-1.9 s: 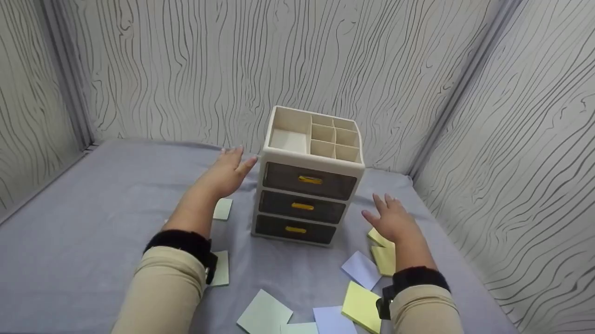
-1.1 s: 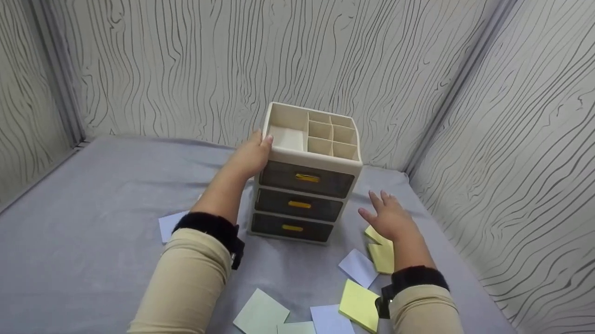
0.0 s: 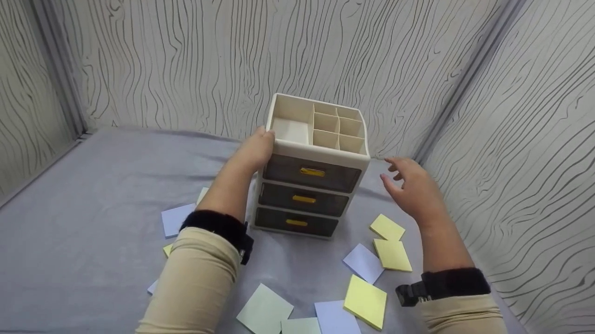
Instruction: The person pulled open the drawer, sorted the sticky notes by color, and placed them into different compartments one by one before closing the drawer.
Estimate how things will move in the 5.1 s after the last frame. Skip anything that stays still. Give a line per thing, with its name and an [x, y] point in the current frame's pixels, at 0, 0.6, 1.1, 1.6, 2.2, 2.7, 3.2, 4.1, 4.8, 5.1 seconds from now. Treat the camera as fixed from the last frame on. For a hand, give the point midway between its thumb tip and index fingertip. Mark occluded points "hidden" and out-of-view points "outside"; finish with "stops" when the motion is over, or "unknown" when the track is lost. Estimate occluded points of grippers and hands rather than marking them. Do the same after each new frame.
translucent gray drawer with yellow handle: [311, 173] [311, 173] [311, 173] [311, 173] [311, 173] [306, 173] [305, 172] [305, 174] [306, 180] [306, 184]
right hand: [390, 176] [364, 176] [343, 174] [338, 173] [331, 177] [326, 183] [328, 180] [330, 185] [332, 193] [334, 200]

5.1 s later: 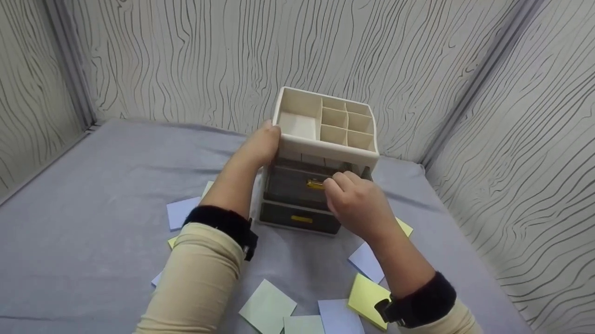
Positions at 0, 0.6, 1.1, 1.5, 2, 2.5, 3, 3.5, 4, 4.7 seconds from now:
translucent gray drawer with yellow handle: [312, 180] [314, 188] [316, 193] [317, 196] [318, 199] stops
right hand: [341, 198] [342, 209] [343, 219] [345, 225] [346, 231] [346, 232] [345, 227] [393, 196] [414, 209] [412, 246]

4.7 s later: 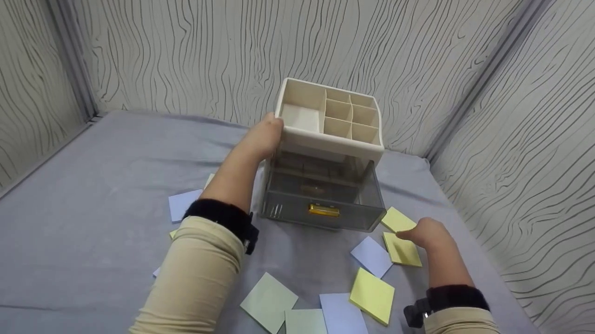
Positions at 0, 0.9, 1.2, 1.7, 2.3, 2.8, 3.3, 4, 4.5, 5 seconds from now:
yellow sticky note pad: [402, 250] [398, 248] [396, 247] [398, 246] [402, 244] [407, 231] [426, 182] [400, 152] [358, 170] [354, 186]
right hand: [416, 242] [405, 252] [405, 247] [408, 253] [424, 249] [427, 232] [450, 186] [426, 155] [380, 170] [367, 183]

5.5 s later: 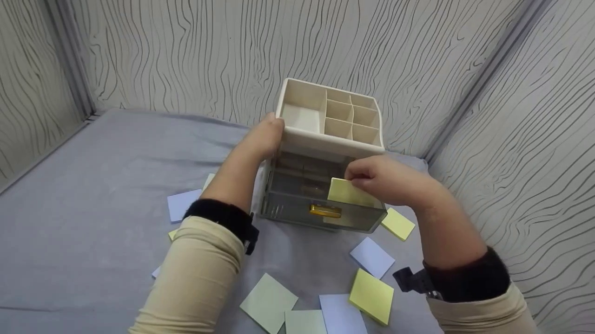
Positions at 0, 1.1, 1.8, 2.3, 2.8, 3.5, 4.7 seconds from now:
right hand: [360, 192] [356, 199] [355, 202] [355, 194] [389, 179] [410, 204] unknown

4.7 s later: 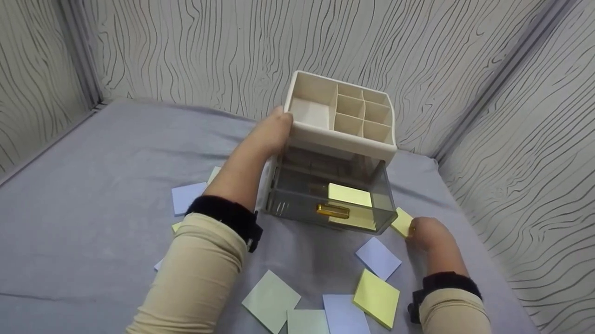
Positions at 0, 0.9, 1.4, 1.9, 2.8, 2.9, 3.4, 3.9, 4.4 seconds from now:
yellow sticky note pad: hidden [401, 220] [401, 218] [403, 208] [407, 185] [409, 180] [428, 160] [401, 156] [346, 168]

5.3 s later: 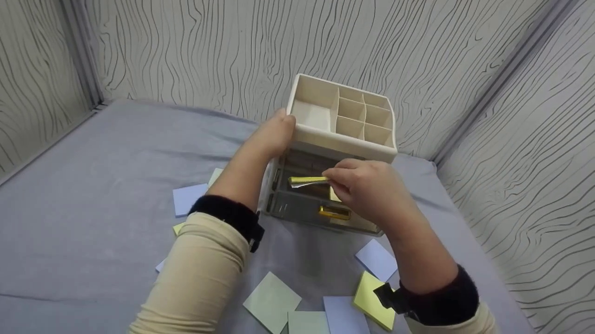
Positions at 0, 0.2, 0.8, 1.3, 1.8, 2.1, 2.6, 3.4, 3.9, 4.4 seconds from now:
yellow sticky note pad: [310, 181] [305, 182] [300, 192] stops
right hand: [335, 186] [331, 191] [325, 208] [327, 210] [331, 208] [342, 199] [401, 187] [402, 233] [380, 272] [377, 289]

